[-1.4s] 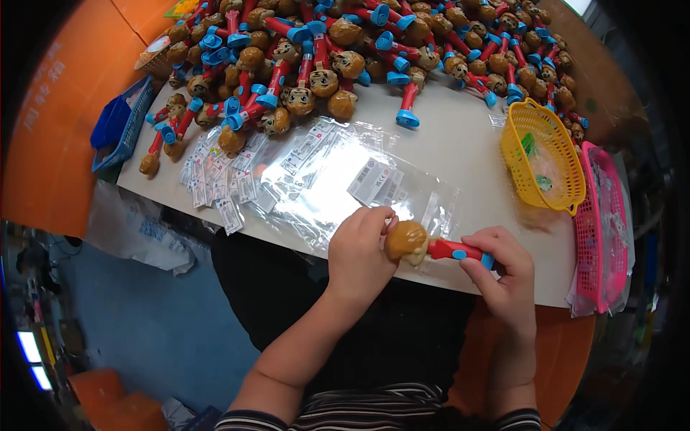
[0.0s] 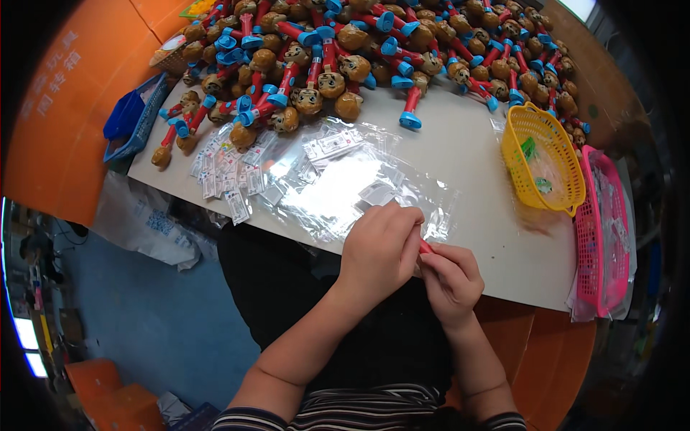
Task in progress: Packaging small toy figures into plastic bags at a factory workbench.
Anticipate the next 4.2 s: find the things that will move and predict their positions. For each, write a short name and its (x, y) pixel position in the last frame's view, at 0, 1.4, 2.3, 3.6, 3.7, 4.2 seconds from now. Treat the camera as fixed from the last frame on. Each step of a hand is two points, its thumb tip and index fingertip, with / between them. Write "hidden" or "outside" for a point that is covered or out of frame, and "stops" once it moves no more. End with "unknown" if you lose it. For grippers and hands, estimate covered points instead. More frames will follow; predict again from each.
red and blue toy figure with brown head: (425, 248) (371, 215) (455, 218) (449, 229) stops
clear plastic bag with label: (372, 191) (356, 201) (449, 208) (448, 223) stops
left hand: (414, 228)/(416, 220) (395, 265)/(397, 261) (456, 293)/(464, 248) (456, 314)/(463, 298) (459, 309)/(465, 296) (453, 302)/(460, 294)
right hand: (425, 262)/(432, 253) (410, 252)/(427, 215) (469, 268)/(477, 256) (472, 290)/(475, 275) (472, 289)/(476, 272) (470, 288)/(477, 269)

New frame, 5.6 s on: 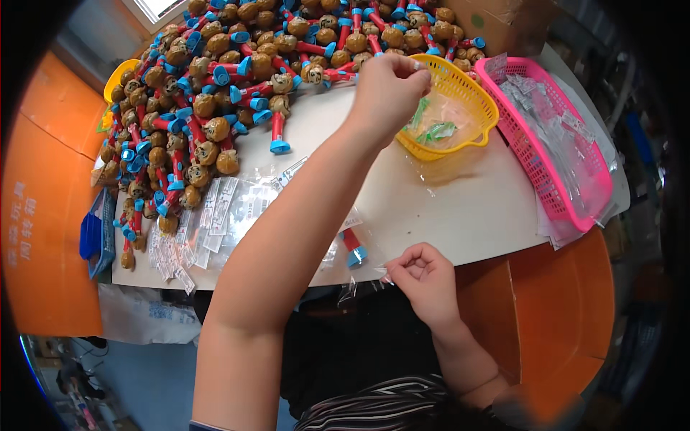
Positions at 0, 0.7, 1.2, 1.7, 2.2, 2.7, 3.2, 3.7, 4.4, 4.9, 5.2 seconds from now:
red and blue toy figure with brown head: (349, 235) (355, 228) (361, 221) (353, 229) (342, 236) (351, 245) (349, 247) (350, 253) (354, 256) (356, 257) (360, 258)
clear plastic bag with label: (347, 223) (349, 220) (344, 204) (344, 220) (336, 230) (342, 239) (342, 243) (341, 250) (343, 246) stops
left hand: (431, 80)/(423, 80) (400, 110)/(386, 107) (351, 258)/(374, 240) (329, 283)/(328, 273) (321, 291)/(316, 286) (336, 306)/(326, 292) (330, 310)/(330, 306) (334, 319)/(332, 309) (333, 324)/(334, 318) (331, 317)/(326, 316) (336, 318)/(319, 301)
right hand: (391, 265)/(399, 262) (417, 259)/(422, 251) (420, 269)/(420, 256) (390, 287)/(383, 264) (380, 285)/(367, 283) (391, 286)/(379, 283) (392, 292)/(380, 287) (393, 302)/(384, 295) (391, 297)/(383, 295) (389, 294)/(390, 292) (390, 299)/(392, 290)

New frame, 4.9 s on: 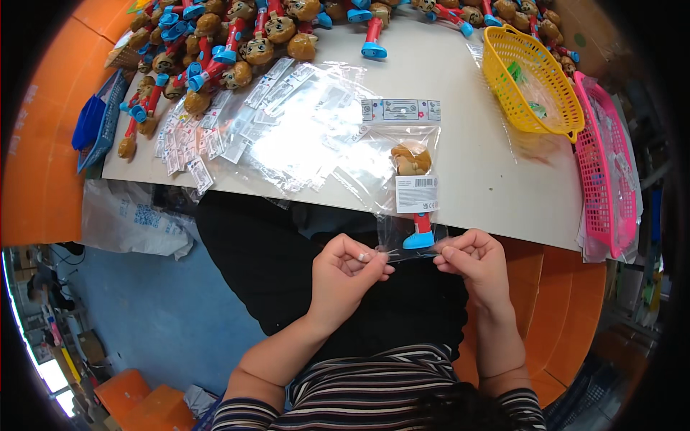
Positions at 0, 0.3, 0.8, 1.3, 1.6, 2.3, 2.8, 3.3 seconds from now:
red and blue toy figure with brown head: (416, 197) (417, 200) (422, 198) (329, 271) (161, 236) hidden hidden hidden
clear plastic bag with label: (408, 181) (407, 185) (415, 179) (330, 268) (156, 232) hidden hidden hidden
clear plastic bag with label: hidden hidden hidden hidden hidden (340, 115) (325, 112) (317, 109)
left hand: (380, 258)/(375, 256) (388, 261)/(370, 236) (391, 249)/(377, 225) (317, 293)/(309, 252) (162, 240)/(166, 236) (383, 165)/(364, 126) (372, 148)/(341, 107) (348, 151)/(337, 129)
right hand: (448, 248)/(449, 246) (448, 254)/(451, 244) (453, 245)/(452, 236) (432, 302)/(429, 296) (390, 273)/(385, 267) (407, 133)/(414, 115) (389, 122)/(401, 110) (363, 129)/(384, 125)

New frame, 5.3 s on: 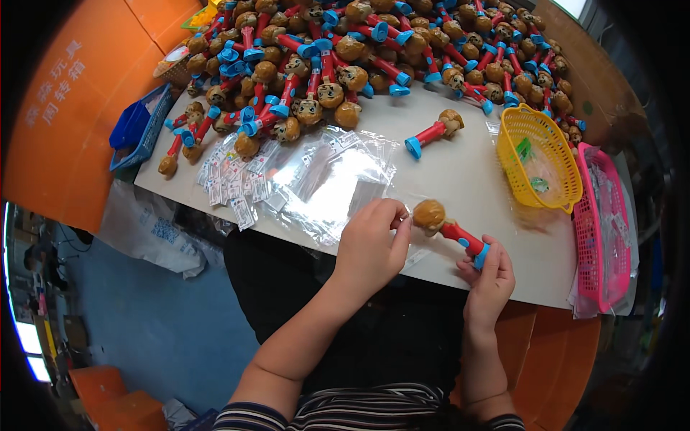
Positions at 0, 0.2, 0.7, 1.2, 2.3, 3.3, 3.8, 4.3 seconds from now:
red and blue toy figure with brown head: (450, 231) (425, 233) (429, 227) (438, 231) (411, 238) (392, 222) (390, 217) (390, 212)
clear plastic bag with label: (361, 196) (350, 198) (352, 196) (350, 195) (390, 196) (384, 210) (387, 207) (388, 205)
left hand: (406, 221)/(401, 215) (404, 216)/(399, 210) (407, 217)/(402, 211) (399, 219)/(392, 212) (440, 265)/(443, 256) (420, 280)/(424, 266) (416, 280)/(419, 266) (401, 273)/(388, 241)
right hand: (494, 244)/(478, 237) (449, 267)/(449, 254) (456, 264)/(453, 247) (476, 256)/(456, 250) (434, 279)/(440, 261) (432, 259)/(441, 229) (413, 265)/(424, 233) (404, 263)/(424, 227)

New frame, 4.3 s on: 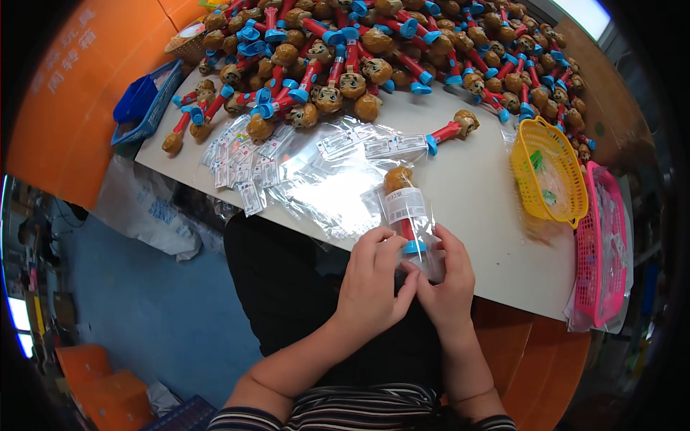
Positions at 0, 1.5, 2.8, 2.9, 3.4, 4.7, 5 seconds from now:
red and blue toy figure with brown head: (406, 210) (424, 214) (439, 257) (440, 257) (491, 209) (465, 201) (465, 201)
clear plastic bag with label: (405, 203) (416, 205) (405, 242) (405, 241) (311, 217) (525, 186) (507, 129)
yellow plastic basket: (550, 172) (550, 172) (550, 172) (550, 172) (550, 172) (611, 154) (562, 161)
left hand: (412, 273)/(404, 239) (422, 274)/(418, 259) (378, 226)/(385, 207) (377, 225)/(385, 207) (248, 207)/(255, 187) (518, 126)/(515, 133) (508, 110)/(483, 88)
right hand: (415, 262)/(439, 228) (436, 256)/(452, 235) (463, 278)/(485, 247) (465, 276)/(485, 245) (501, 238)/(511, 221) (623, 217)/(607, 211) (581, 212)/(565, 213)

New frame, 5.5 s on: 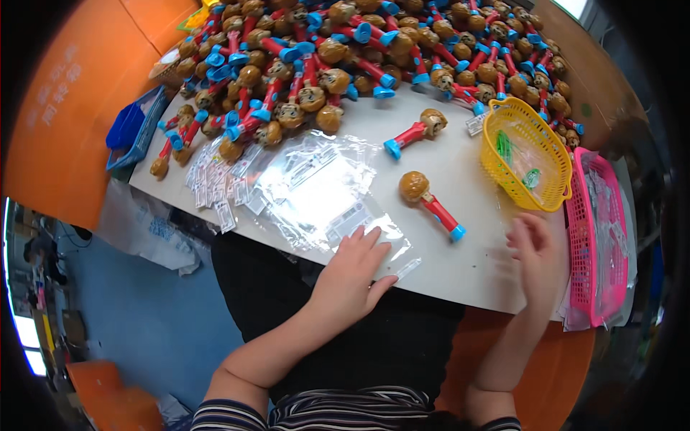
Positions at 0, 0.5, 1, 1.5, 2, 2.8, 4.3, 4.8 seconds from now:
red and blue toy figure with brown head: (431, 204) (431, 204) (431, 204) (431, 204) (431, 204) (431, 204) (408, 259) (407, 259)
left hand: (390, 275)/(386, 243) (376, 273)/(373, 259) (384, 284)/(369, 258) (373, 276)/(366, 263) (368, 270)/(362, 256) (363, 265)/(364, 257) (396, 257)/(394, 250) (393, 268)/(391, 260)
right hand: (519, 217)/(517, 218) (411, 250)/(423, 227) (386, 250)/(401, 229) (384, 250)/(398, 236) (389, 261)/(406, 222) (451, 232)/(469, 208) (416, 278)/(425, 261) (420, 297)/(434, 278)

